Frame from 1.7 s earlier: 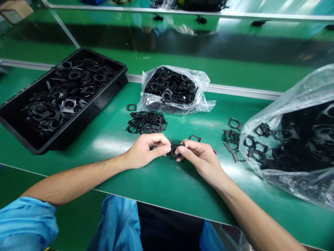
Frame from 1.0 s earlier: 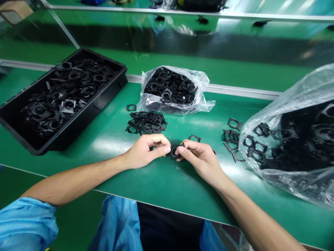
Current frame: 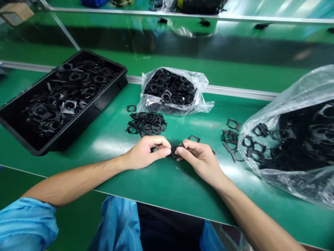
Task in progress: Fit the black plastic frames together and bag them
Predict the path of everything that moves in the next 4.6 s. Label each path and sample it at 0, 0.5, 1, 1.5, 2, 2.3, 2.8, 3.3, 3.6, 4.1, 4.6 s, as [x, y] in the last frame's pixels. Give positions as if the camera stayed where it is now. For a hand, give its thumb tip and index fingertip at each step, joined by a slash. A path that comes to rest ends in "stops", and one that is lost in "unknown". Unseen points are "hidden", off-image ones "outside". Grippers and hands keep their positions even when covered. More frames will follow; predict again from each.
left hand: [171, 151]/[168, 154] [172, 144]/[167, 149] [171, 142]/[167, 148] [172, 143]/[172, 145] [174, 146]/[172, 148] [174, 146]/[171, 148] [175, 152]/[173, 147] [174, 150]/[170, 139] [174, 146]/[170, 145] [171, 149]/[168, 149] [173, 152]/[167, 154]
right hand: [174, 147]/[177, 157] [177, 144]/[179, 156] [178, 143]/[181, 156] [177, 143]/[180, 158] [177, 149]/[178, 151] [178, 150]/[179, 151] [173, 149]/[175, 153] [174, 148]/[176, 155] [173, 150]/[173, 152] [175, 148]/[172, 151] [174, 150]/[175, 161]

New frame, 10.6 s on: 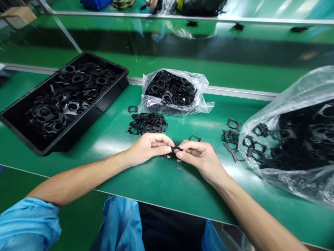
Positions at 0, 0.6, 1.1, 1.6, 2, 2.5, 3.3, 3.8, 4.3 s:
black plastic frame assembly: [175, 151] [173, 149] [175, 143] [172, 148] [172, 153] [171, 153] [170, 154] [171, 153] [174, 146]
left hand: [174, 150]/[172, 148] [174, 145]/[172, 144] [173, 142]/[169, 137] [170, 146]/[173, 141] [171, 150]/[170, 150] [171, 149]/[171, 151] [171, 148]/[171, 149] [173, 149]/[171, 148] [171, 142]/[169, 140]
right hand: [175, 153]/[177, 153] [179, 147]/[178, 148] [182, 145]/[177, 144] [176, 152]/[175, 143] [174, 153]/[176, 156] [174, 153]/[175, 156] [174, 154]/[175, 157] [174, 155]/[173, 157] [176, 149]/[180, 148]

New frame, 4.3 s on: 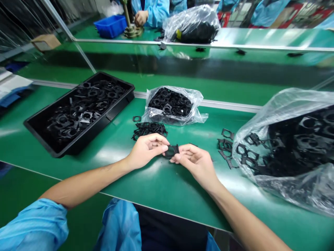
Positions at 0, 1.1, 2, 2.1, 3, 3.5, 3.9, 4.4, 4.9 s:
black square plastic frame: hidden [198, 149] [190, 147] [189, 147] [180, 154] [175, 159] [173, 160] [170, 154] [179, 159]
black plastic ring piece: hidden hidden hidden hidden [153, 136] [152, 135] [164, 159] [168, 153] [176, 157]
left hand: [169, 147]/[167, 145] [134, 130]/[137, 129] [158, 141]/[157, 136] [159, 138]/[158, 136] [156, 134]/[157, 136] [156, 135]/[158, 130] [171, 161]/[170, 158] [168, 161]/[170, 162] [169, 164]/[173, 158]
right hand: [173, 153]/[177, 153] [193, 145]/[191, 147] [190, 146]/[190, 145] [188, 146]/[187, 144] [179, 157]/[179, 160] [174, 164]/[177, 157] [174, 158]/[176, 163] [171, 157]/[168, 155] [180, 158]/[182, 156]

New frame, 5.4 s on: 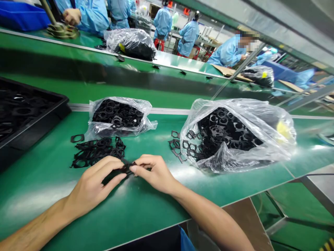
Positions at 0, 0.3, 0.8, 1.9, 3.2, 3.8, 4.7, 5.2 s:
black square plastic frame: [128, 169] [131, 155] [127, 161] [126, 164] [126, 162] [124, 164] stops
black plastic ring piece: [126, 168] [128, 156] [124, 161] [124, 164] stops
left hand: [122, 171]/[124, 168] [118, 162]/[120, 162] [119, 165]/[123, 163] [120, 165]/[124, 164] [122, 166]/[123, 155] [121, 163]/[114, 165] [119, 165]/[117, 164] [119, 165]/[117, 162]
right hand: [127, 169]/[132, 172] [131, 154]/[132, 157] [125, 163]/[128, 165] [126, 165]/[126, 161] [126, 163]/[128, 164] [127, 164]/[126, 165] stops

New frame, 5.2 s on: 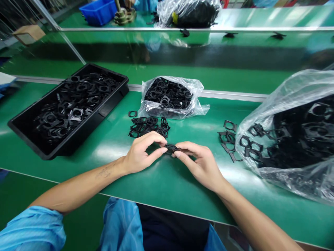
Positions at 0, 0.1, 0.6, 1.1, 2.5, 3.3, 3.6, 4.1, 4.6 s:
left hand: [167, 149]/[165, 145] [167, 149]/[165, 145] [166, 150]/[164, 150] [165, 149]/[163, 148] [166, 151]/[164, 152] stops

